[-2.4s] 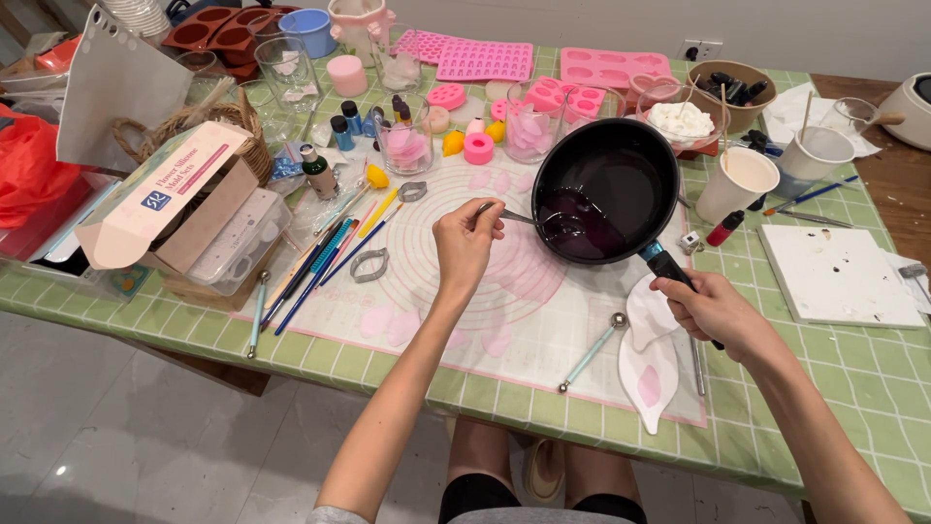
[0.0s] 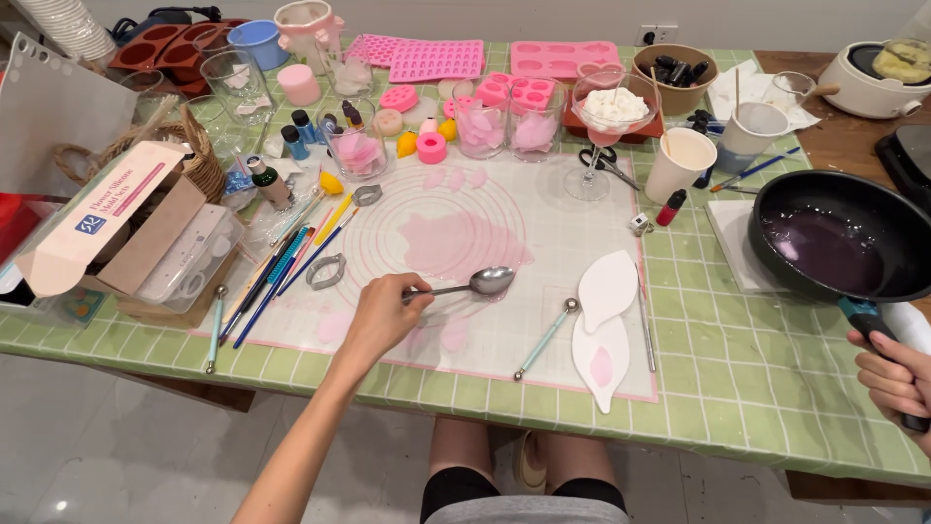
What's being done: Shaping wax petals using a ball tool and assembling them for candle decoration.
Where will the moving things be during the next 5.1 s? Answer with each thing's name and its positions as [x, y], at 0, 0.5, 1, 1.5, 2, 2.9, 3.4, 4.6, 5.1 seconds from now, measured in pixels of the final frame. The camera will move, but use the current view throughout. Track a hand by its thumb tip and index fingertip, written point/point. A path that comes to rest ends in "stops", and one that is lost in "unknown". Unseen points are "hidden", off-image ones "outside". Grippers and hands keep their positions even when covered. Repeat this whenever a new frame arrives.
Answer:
black saucepan with teal-collared handle: [844, 242] [814, 235] [812, 233] [804, 231] stops
metal spoon: [463, 287] [466, 271] [470, 275] [458, 252] [446, 256] [408, 240] [394, 237] [367, 270] [379, 273]
left hand: [428, 299]/[425, 292] [435, 286]/[432, 280] [438, 287]/[435, 280] [431, 267]/[429, 263] [416, 269]/[413, 264] [387, 255]/[382, 253] [377, 251]/[373, 251] [348, 292]/[342, 288] [355, 297]/[348, 293]
right hand: [877, 334]/[845, 339] [843, 321]/[815, 325] [849, 313]/[810, 326] unknown

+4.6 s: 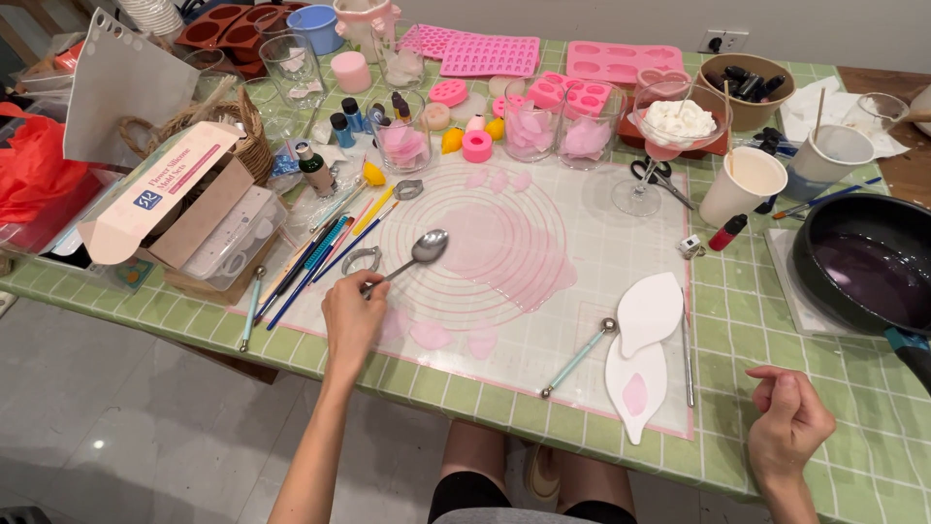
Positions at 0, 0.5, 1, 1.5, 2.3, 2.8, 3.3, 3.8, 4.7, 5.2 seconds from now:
metal spoon: [407, 265] [418, 270] [445, 284] [466, 295] [483, 308] [501, 301] [522, 284] [520, 267] [486, 229] [474, 231]
left hand: [387, 285]/[381, 280] [393, 292]/[387, 287] [414, 304]/[409, 298] [432, 311]/[428, 304] [446, 321]/[443, 312] [463, 314]/[461, 305] [488, 294]/[487, 286] [488, 275]/[486, 270] [463, 239]/[460, 238] [449, 240]/[447, 237]

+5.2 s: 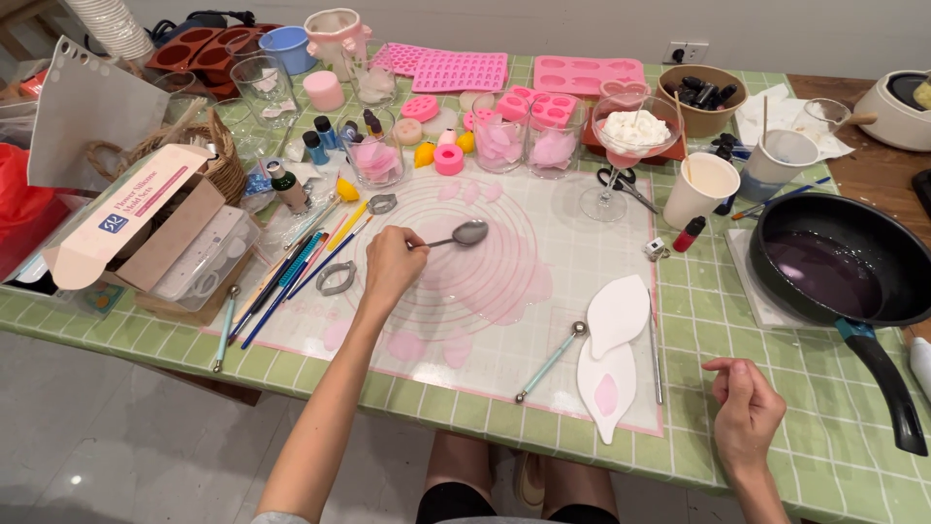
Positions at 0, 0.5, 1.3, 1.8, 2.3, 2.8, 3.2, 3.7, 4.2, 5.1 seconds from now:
metal spoon: [447, 240] [416, 234] [413, 242] [432, 258] [472, 278] [464, 266] [437, 239] [445, 253] [471, 292] [495, 280]
left hand: [422, 249]/[421, 247] [395, 246]/[392, 244] [384, 268]/[389, 261] [400, 271]/[397, 265] [437, 288]/[436, 283] [430, 276]/[427, 271] [419, 253]/[414, 251] [421, 274]/[417, 270] [437, 303]/[435, 295] [463, 288]/[462, 284]

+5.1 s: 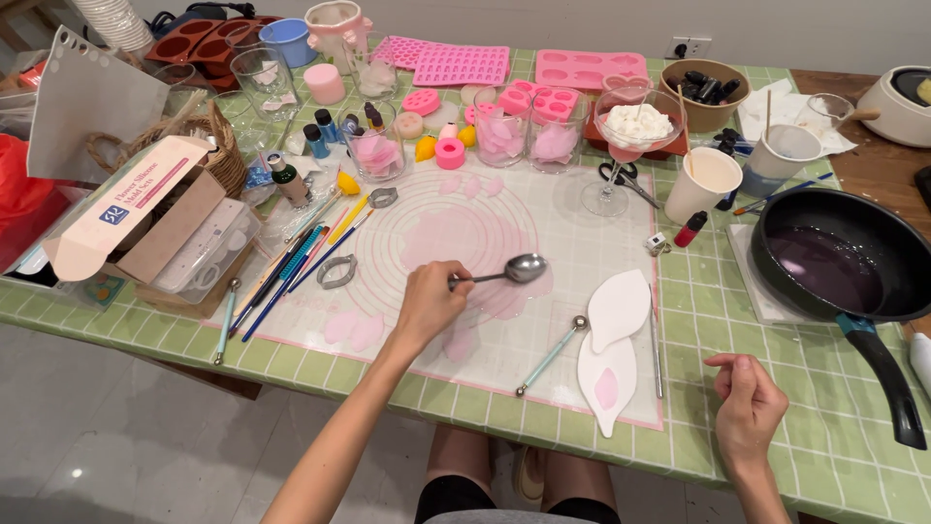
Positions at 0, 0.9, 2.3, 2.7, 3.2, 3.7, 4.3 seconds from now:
metal spoon: [498, 275] [473, 268] [432, 283] [423, 276] [462, 290] [415, 253] [411, 256]
left hand: [466, 283]/[465, 280] [440, 278]/[437, 274] [394, 300]/[393, 293] [389, 296]/[388, 288] [424, 299]/[422, 292] [386, 275]/[383, 270] [386, 274]/[382, 269]

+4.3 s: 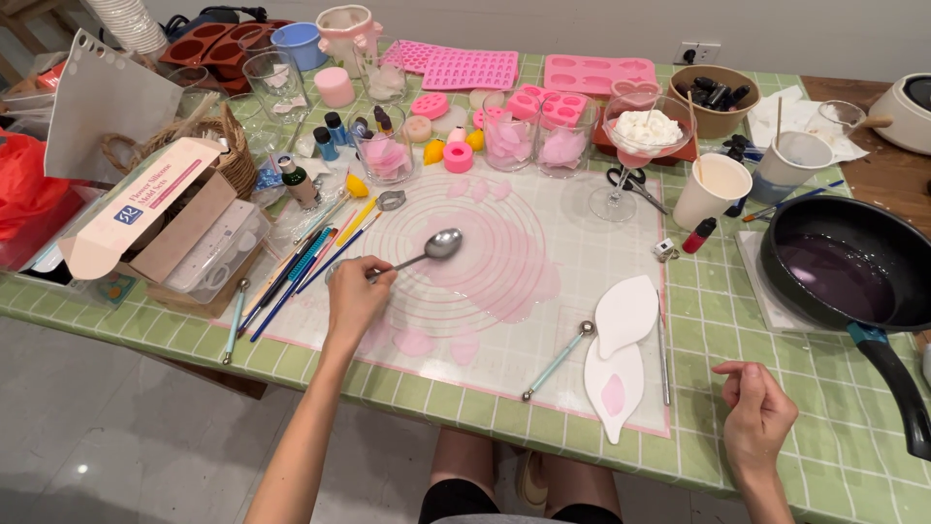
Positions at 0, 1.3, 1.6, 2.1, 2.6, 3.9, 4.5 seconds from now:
metal spoon: [419, 258] [433, 254] [419, 246] [404, 243] [394, 243] [411, 218] [391, 246]
left hand: [393, 275]/[389, 271] [405, 267]/[400, 263] [391, 265]/[387, 261] [381, 264]/[376, 260] [372, 260]/[367, 258] [387, 230]/[385, 228] [366, 261]/[362, 259]

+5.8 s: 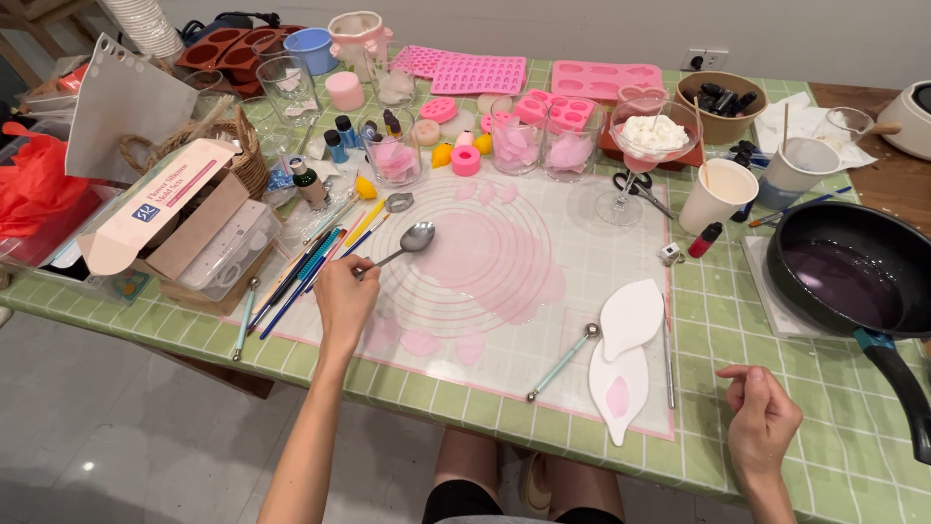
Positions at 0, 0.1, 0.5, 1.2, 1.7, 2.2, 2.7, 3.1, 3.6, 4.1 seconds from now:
metal spoon: [396, 255] [399, 254] [389, 251] [383, 231] [524, 216] [829, 276] [854, 297] [837, 280] stops
plain white leaf-shaped veiner mold: [631, 317] [631, 317] [631, 317] [631, 317] [631, 317] [631, 317] [631, 317] [631, 317] [625, 313] [643, 352]
left hand: [374, 269]/[368, 267] [377, 270]/[370, 269] [367, 269]/[361, 267] [356, 261]/[354, 260] [482, 241]/[477, 232] [792, 272]/[792, 264] [811, 307]/[802, 308] [732, 304]/[769, 285] [612, 303]/[613, 280] [634, 337]/[628, 300]
right hand: [757, 370]/[725, 375] [757, 370]/[725, 375] [757, 370]/[724, 376] [758, 371]/[725, 377] [745, 373]/[712, 377] [757, 367]/[724, 373] [930, 432]/[887, 422] [890, 435]/[895, 414] [654, 385]/[652, 373] [678, 352]/[668, 335]

